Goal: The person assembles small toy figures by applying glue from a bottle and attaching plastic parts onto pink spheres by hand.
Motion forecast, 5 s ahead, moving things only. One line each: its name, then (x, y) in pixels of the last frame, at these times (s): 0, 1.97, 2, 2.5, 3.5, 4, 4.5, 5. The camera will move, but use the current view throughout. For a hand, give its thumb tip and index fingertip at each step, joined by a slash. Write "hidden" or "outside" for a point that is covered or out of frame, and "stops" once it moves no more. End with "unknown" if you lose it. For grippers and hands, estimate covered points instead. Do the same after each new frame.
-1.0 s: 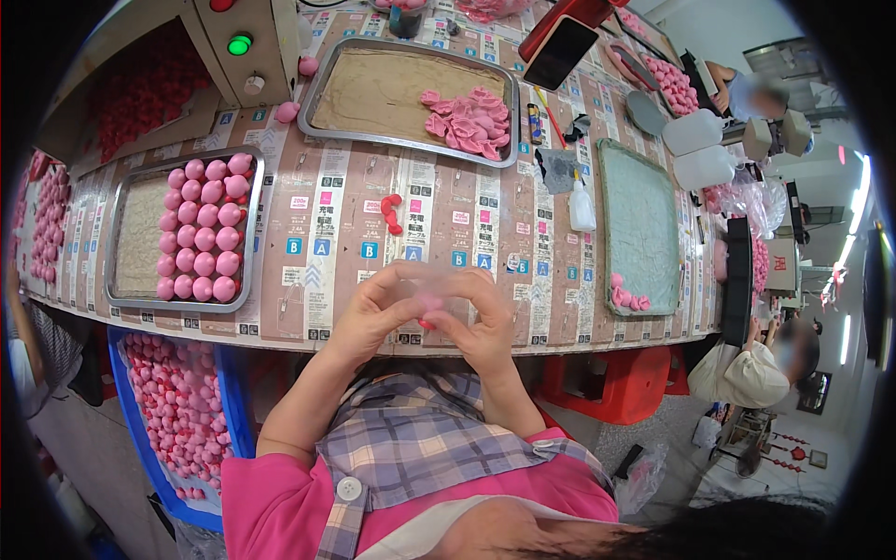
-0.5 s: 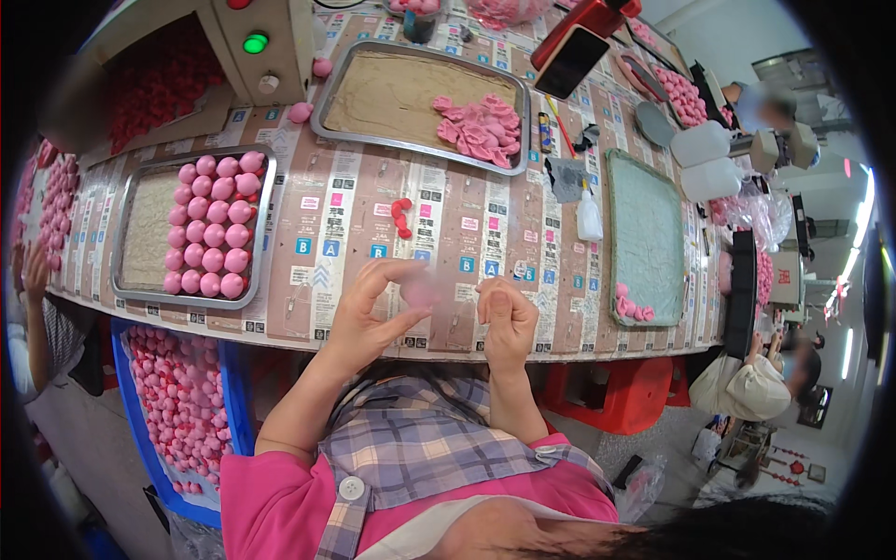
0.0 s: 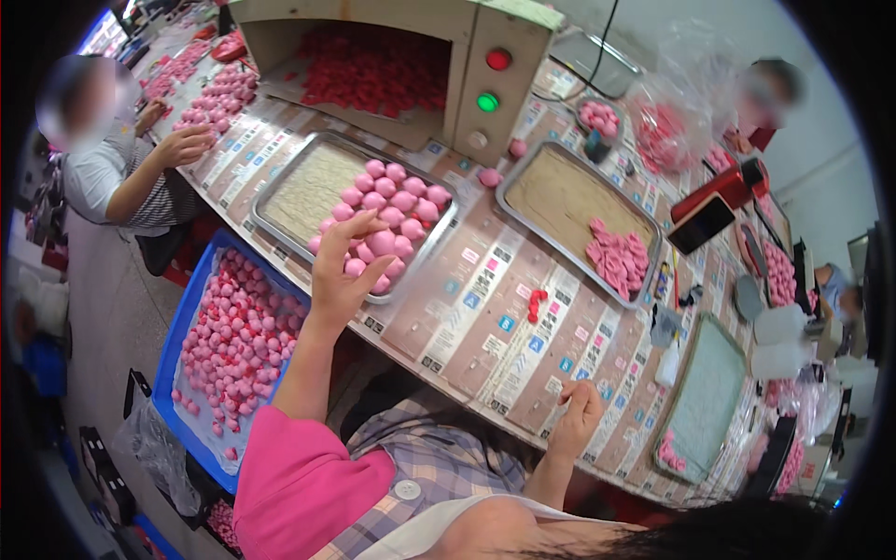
pink sphere toy: (381, 242) hidden hidden (367, 159) stops
left hand: (396, 257)/(378, 214) (390, 156)/(401, 135) (408, 166)/(420, 146) (581, 220)/(584, 217) (527, 371)/(534, 353) (524, 366)/(536, 353) (523, 365)/(531, 358) (523, 370)/(533, 363)
right hand: (584, 382)/(565, 393) (553, 365)/(550, 371) (553, 359)/(552, 362) (532, 298)/(538, 297) (539, 376)/(550, 368) (542, 384)/(552, 368) (534, 383)/(544, 361) (537, 383)/(545, 363)

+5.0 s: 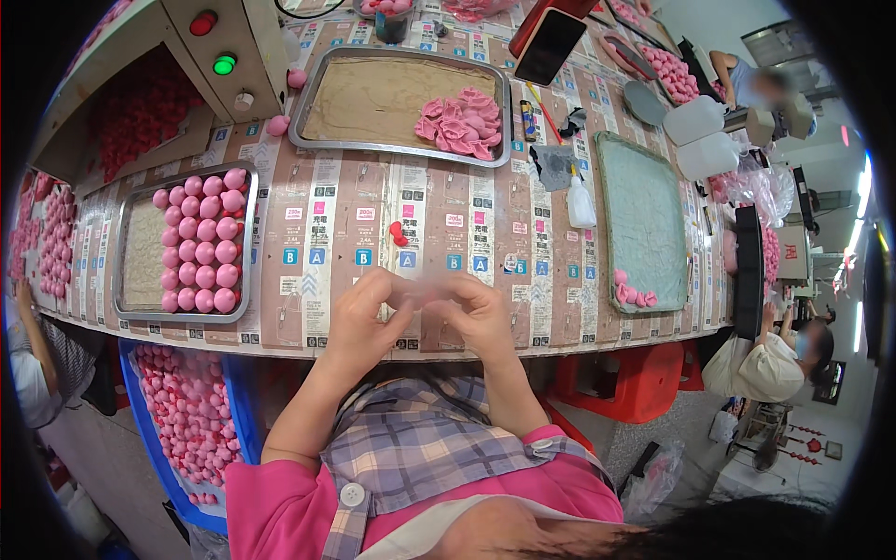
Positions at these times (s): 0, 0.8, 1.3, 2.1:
pink petal-shaped shell piece: (419, 294) (427, 288) (377, 267) (397, 278)
left hand: (407, 299)/(410, 288) (425, 305)/(425, 266) (385, 292)/(378, 242) (394, 301)/(396, 253)
right hand: (430, 305)/(427, 279) (442, 282)/(431, 273) (566, 226)/(558, 223) (578, 219)/(583, 218)

